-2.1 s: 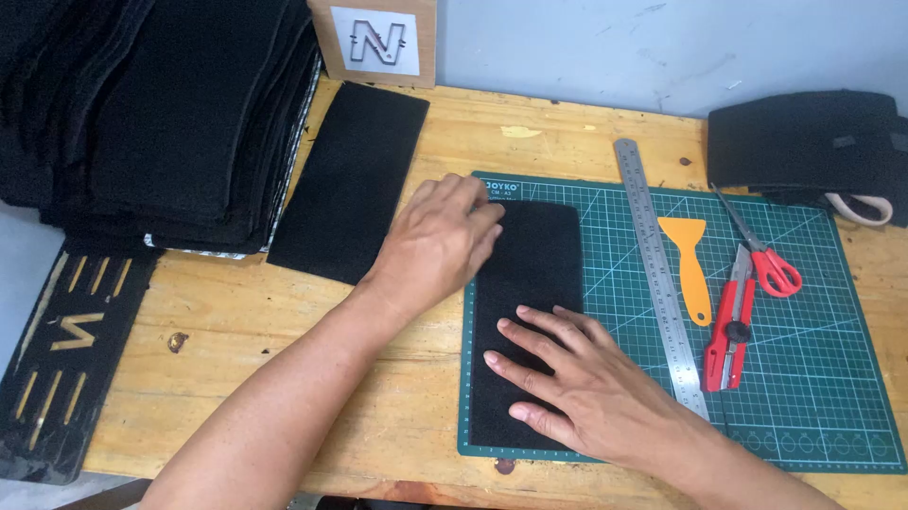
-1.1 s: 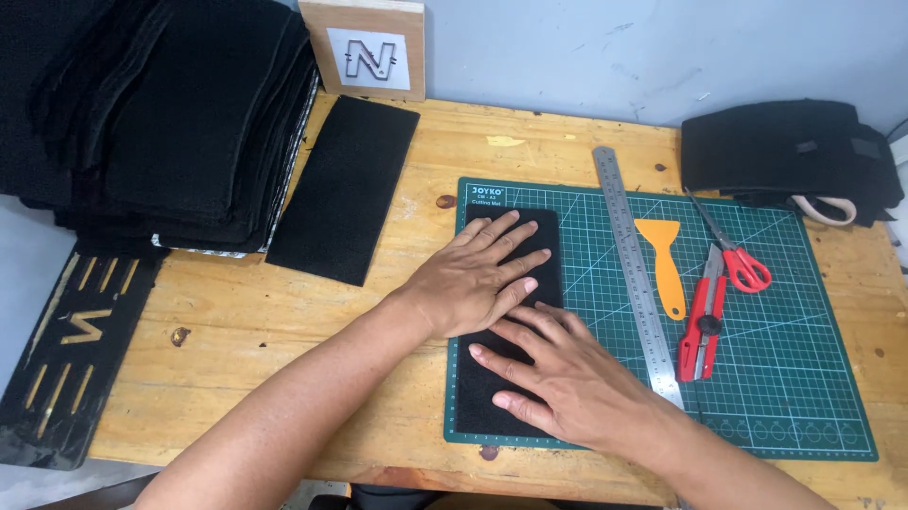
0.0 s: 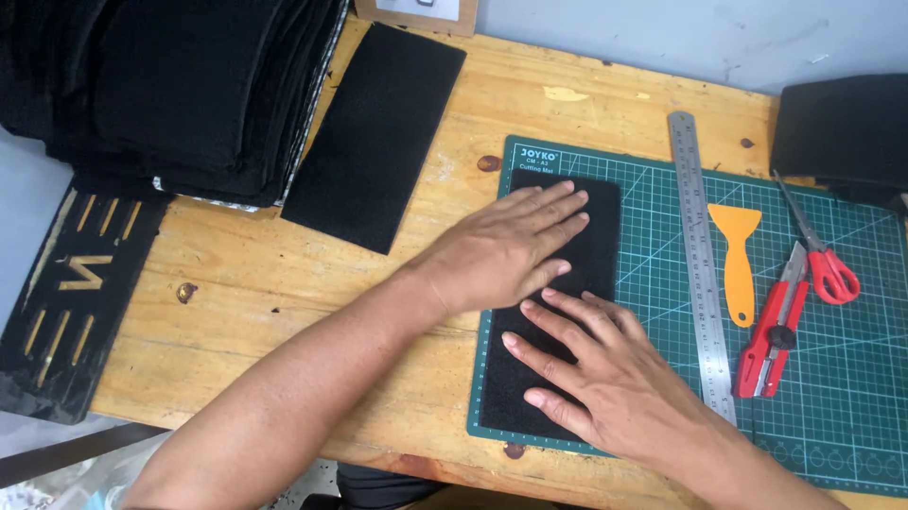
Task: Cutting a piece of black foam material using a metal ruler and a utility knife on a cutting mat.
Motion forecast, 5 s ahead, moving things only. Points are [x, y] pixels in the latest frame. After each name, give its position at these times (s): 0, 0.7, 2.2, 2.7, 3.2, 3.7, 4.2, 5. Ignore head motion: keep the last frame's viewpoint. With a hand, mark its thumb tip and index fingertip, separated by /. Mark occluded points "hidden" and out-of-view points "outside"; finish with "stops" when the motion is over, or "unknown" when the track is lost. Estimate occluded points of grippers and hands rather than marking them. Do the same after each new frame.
metal ruler: [705, 283] [705, 283] [698, 308] [691, 310] [686, 325] [675, 325] [678, 311] [691, 303]
left hand: [566, 266]/[586, 215] [553, 276]/[559, 235] stops
right hand: [529, 400]/[506, 341] [526, 397]/[504, 341] outside/[757, 492] outside/[725, 484] outside/[737, 468] outside/[703, 436] [661, 503]/[720, 423] [652, 487]/[712, 417]

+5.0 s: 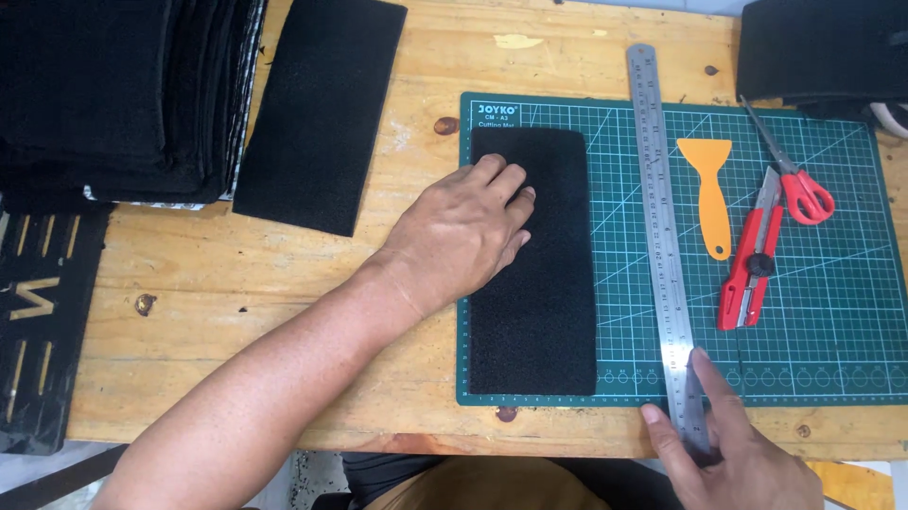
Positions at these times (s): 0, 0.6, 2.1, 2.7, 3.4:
left hand: [527, 237]/[528, 193] [526, 236]/[527, 194] [530, 242]/[528, 196] [531, 244]/[527, 200] [542, 255]/[526, 197]
right hand: [643, 426]/[695, 351] [596, 442]/[623, 372] [455, 457]/[474, 355] [454, 454]/[475, 355] [650, 429]/[694, 376]

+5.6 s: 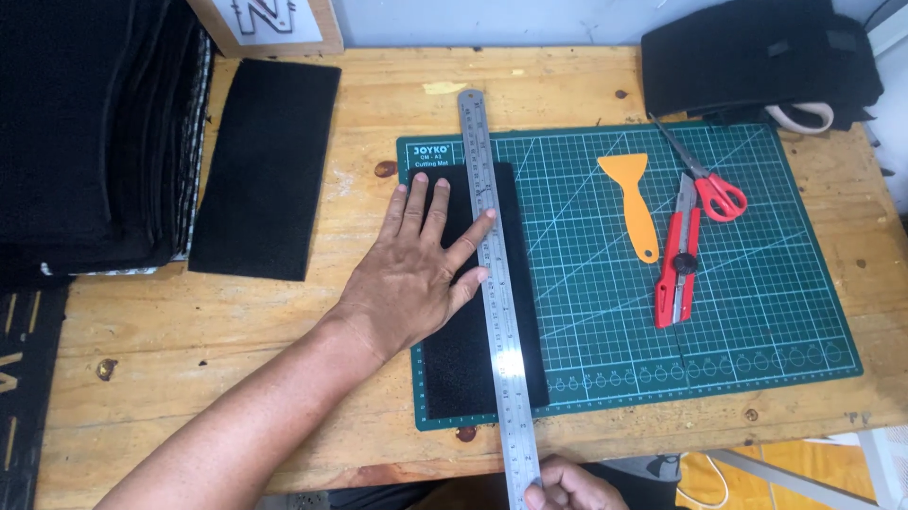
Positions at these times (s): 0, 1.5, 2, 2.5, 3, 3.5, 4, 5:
left hand: [484, 275]/[493, 211] [496, 296]/[492, 213] [497, 295]/[491, 210] [501, 290]/[485, 206] stops

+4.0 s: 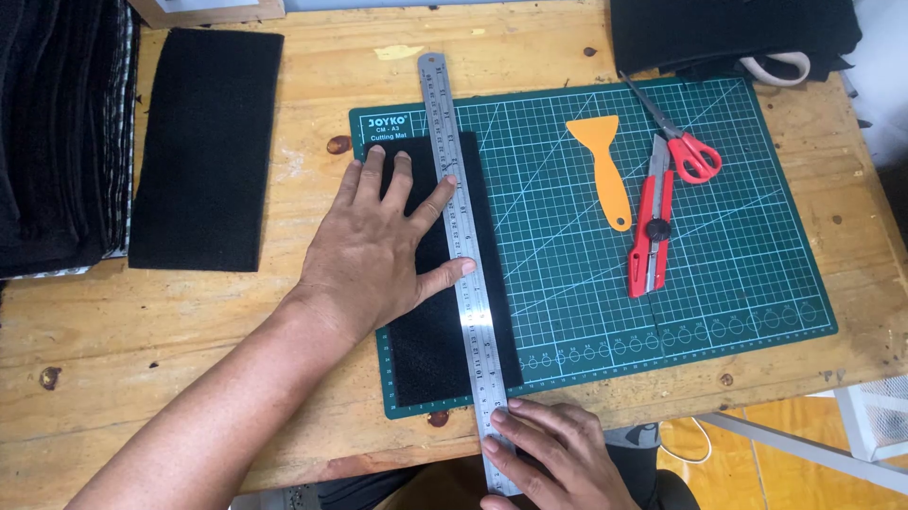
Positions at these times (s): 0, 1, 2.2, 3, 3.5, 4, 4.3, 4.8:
right hand: [481, 503]/[486, 445] [500, 469]/[485, 432] [493, 434]/[472, 388] [493, 416]/[472, 380] [493, 408]/[465, 368] stops

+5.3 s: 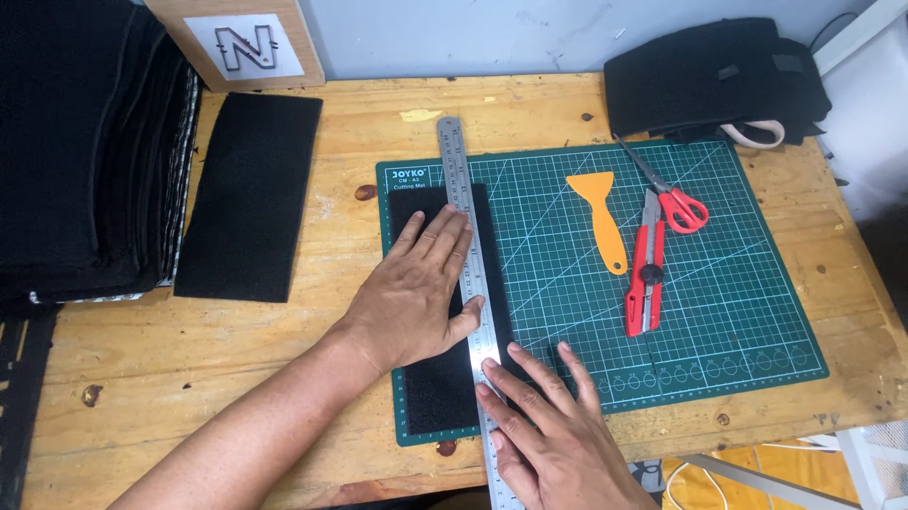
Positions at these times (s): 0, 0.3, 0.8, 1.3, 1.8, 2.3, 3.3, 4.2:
right hand: [499, 438]/[474, 395] [496, 437]/[473, 396] [538, 468]/[530, 432] [515, 501]/[501, 471] [513, 504]/[501, 469] [511, 504]/[503, 472] [515, 502]/[503, 470] [501, 477]/[487, 432]

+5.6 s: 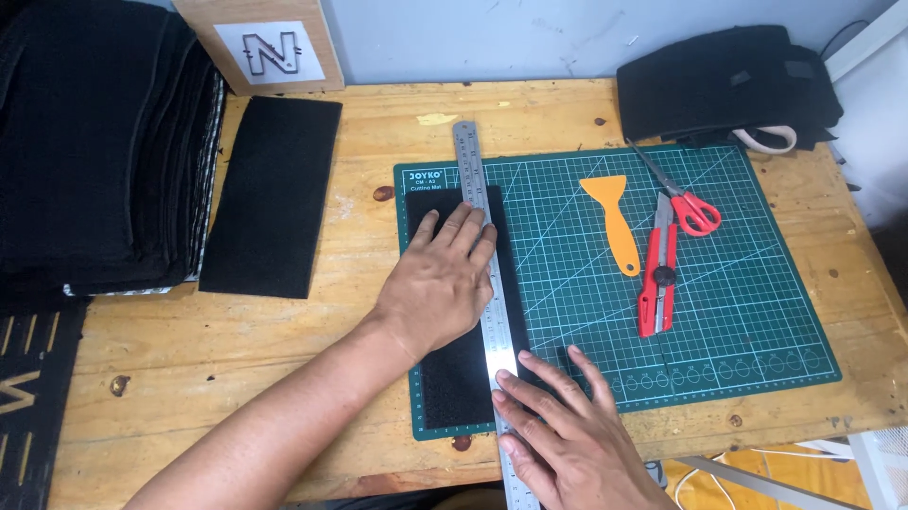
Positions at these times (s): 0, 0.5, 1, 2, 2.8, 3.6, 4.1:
right hand: [503, 442]/[491, 402] [505, 438]/[491, 398] [506, 437]/[493, 399] [452, 427]/[430, 375] [451, 427]/[428, 382] [511, 443]/[499, 403] [510, 448]/[501, 409]

